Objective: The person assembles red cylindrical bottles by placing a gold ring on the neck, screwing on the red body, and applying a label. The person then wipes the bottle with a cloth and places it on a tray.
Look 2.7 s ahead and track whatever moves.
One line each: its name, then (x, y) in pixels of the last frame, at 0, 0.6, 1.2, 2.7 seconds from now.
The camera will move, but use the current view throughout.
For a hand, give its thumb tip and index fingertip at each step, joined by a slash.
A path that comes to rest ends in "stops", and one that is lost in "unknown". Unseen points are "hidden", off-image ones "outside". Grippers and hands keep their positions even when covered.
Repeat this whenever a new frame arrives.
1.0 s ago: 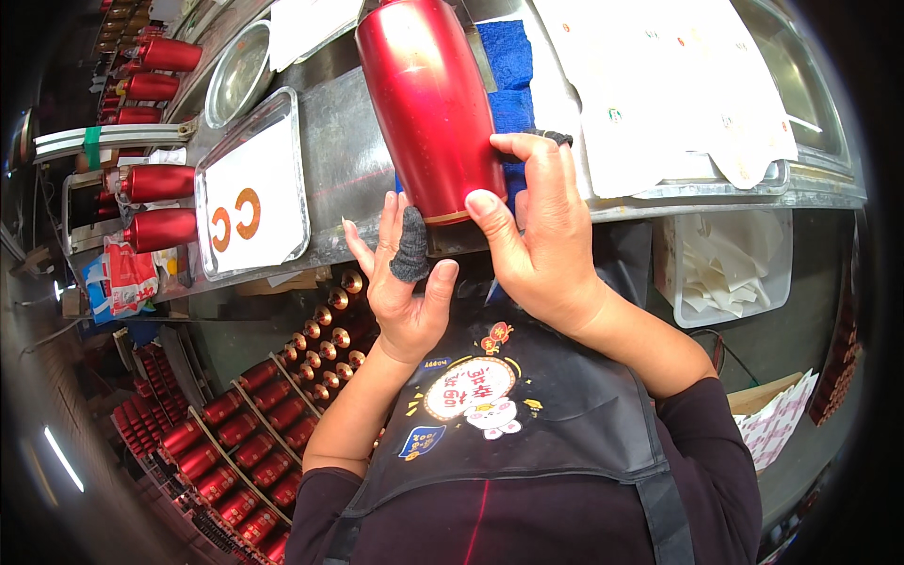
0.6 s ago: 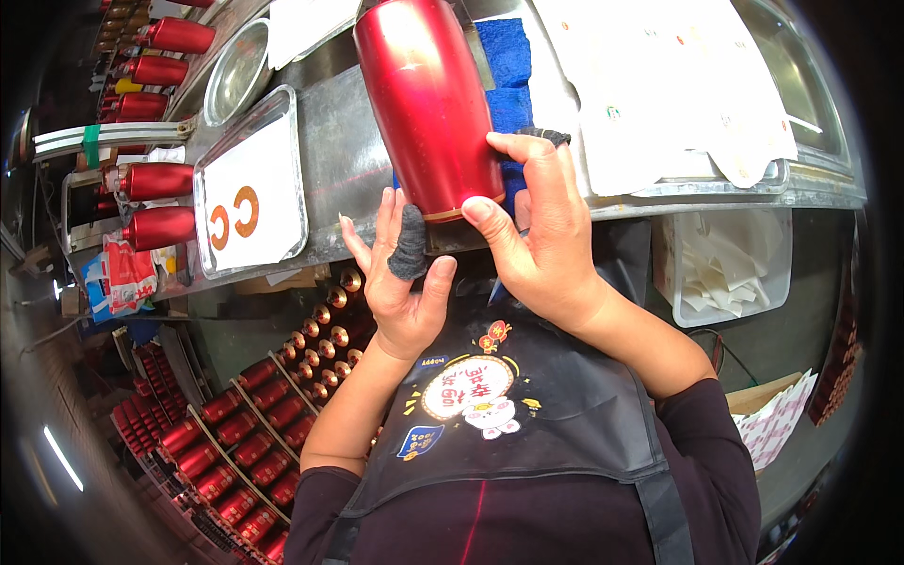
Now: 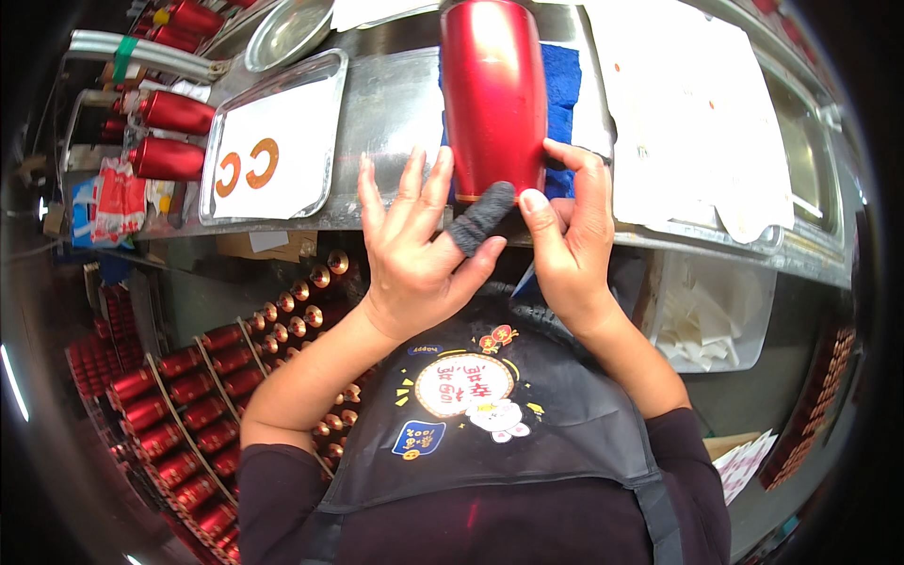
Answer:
left hand: (491, 242)/(487, 202) (503, 201)/(496, 143) (527, 188)/(509, 101) (523, 205)/(476, 109)
right hand: (530, 193)/(549, 146) (550, 248)/(542, 210) (560, 242)/(529, 206) (554, 254)/(552, 223)

